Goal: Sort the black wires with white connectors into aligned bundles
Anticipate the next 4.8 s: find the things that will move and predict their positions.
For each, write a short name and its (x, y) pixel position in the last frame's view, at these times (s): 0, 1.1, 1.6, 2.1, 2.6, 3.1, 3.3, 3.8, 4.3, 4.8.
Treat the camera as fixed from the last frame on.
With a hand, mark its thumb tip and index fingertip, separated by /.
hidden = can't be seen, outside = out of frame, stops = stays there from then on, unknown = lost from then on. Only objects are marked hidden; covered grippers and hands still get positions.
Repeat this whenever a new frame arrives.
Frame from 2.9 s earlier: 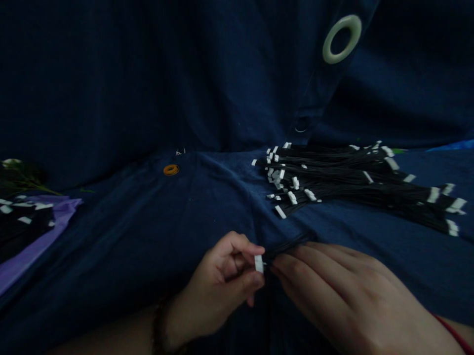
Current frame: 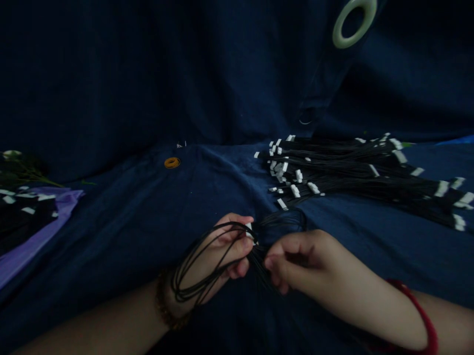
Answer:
black wire harness with white connectors: (252, 237) (254, 250) (256, 257) (256, 257) (257, 257) (265, 263) (265, 260) (262, 259) (266, 261) (257, 242)
left hand: (254, 243)/(249, 223) (254, 261)/(250, 236) (254, 269)/(252, 240) (255, 268)/(252, 240) (254, 269)/(253, 240) (262, 273)/(260, 251) (262, 271)/(261, 251) (264, 265)/(259, 246) (263, 271)/(261, 250) (261, 250)/(257, 233)
right hand: (268, 266)/(266, 279) (321, 283)/(308, 299) (319, 284)/(303, 305) unknown

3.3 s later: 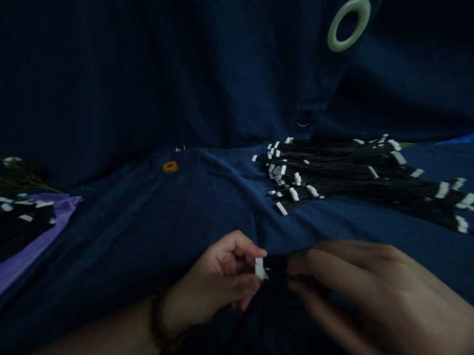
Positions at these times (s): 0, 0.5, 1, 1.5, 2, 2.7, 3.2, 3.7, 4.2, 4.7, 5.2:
black wire harness with white connectors: (263, 267) (260, 267) (264, 269) (255, 248) (249, 238) (249, 239) (250, 239) (260, 267) (260, 267) (264, 270) (265, 271)
left hand: (260, 279)/(259, 258) (262, 272)/(258, 253) (261, 280)/(260, 257) (259, 257)/(256, 239) (250, 242)/(247, 228) (252, 244)/(249, 229) (255, 247)/(250, 232) (258, 280)/(256, 256) (260, 282)/(257, 257) (265, 286)/(263, 263) (267, 284)/(265, 261)
right hand: (306, 283)/(293, 285) (300, 281)/(290, 282) (296, 284)/(288, 291) (300, 264)/(292, 264) (295, 293)/(297, 307) (333, 243)/(330, 267) (342, 165)/(321, 164) (312, 278)/(294, 284) (313, 281)/(295, 287) (315, 280)/(297, 287) (303, 280)/(289, 286)

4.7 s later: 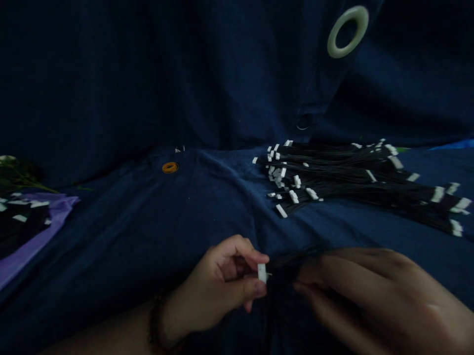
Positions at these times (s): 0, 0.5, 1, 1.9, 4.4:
black wire harness with white connectors: (265, 273) (266, 275) (249, 238) (251, 240) (262, 270)
left hand: (267, 289)/(264, 266) (268, 288)/(266, 264) (249, 245)/(245, 228) (254, 248)/(250, 230) (262, 284)/(258, 259)
right hand: (317, 284)/(298, 290) (305, 284)/(290, 289) unknown

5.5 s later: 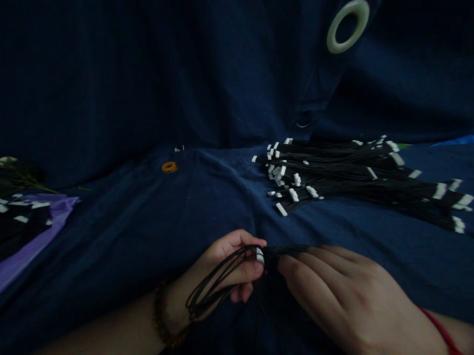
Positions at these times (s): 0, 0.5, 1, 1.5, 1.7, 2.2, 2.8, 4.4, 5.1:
black wire harness with white connectors: (261, 255) (254, 243) (253, 243) (255, 245) (256, 245) (255, 245) (254, 244) (268, 277) (269, 274)
left hand: (271, 266)/(264, 248) (254, 250)/(252, 235) (254, 248)/(252, 233) (261, 253)/(253, 239) (261, 252)/(253, 240) (260, 252)/(252, 242) (259, 252)/(253, 240) (270, 294)/(267, 269) (268, 292)/(269, 265)

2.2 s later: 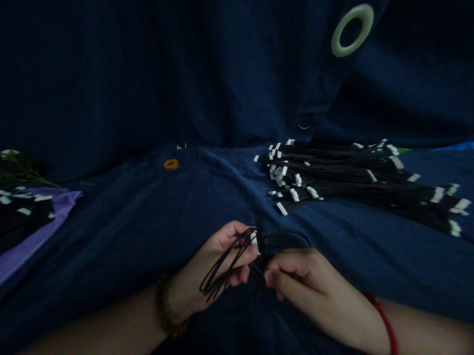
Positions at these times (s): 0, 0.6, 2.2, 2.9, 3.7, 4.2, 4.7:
black wire harness with white connectors: (256, 242) (255, 241) (268, 272) (270, 269) (272, 273) (251, 236) (252, 238)
left hand: (261, 248)/(253, 239) (260, 249)/(254, 237) (270, 288)/(268, 264) (268, 286)/(270, 260) (273, 287)/(270, 264) (252, 240)/(246, 225) (258, 244)/(248, 228)
right hand: (270, 273)/(277, 300) (285, 278)/(288, 294) unknown

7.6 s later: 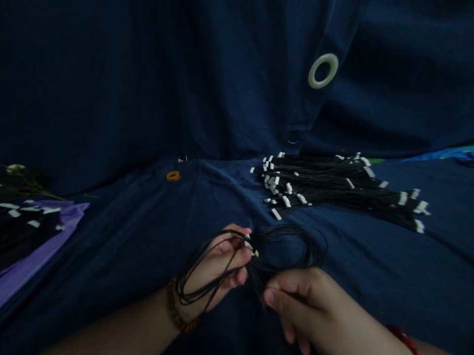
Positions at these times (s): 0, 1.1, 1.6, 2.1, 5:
black wire harness with white connectors: (251, 246) (250, 243) (249, 244) (245, 240) (262, 268)
left hand: (254, 249)/(247, 234) (254, 245)/(249, 232) (252, 247)/(247, 231) (250, 244)/(245, 230) (260, 285)/(259, 258)
right hand: (262, 291)/(270, 324) (325, 354)/(280, 323) (346, 266)/(352, 299) (406, 162)/(341, 163) (299, 283)/(284, 291)

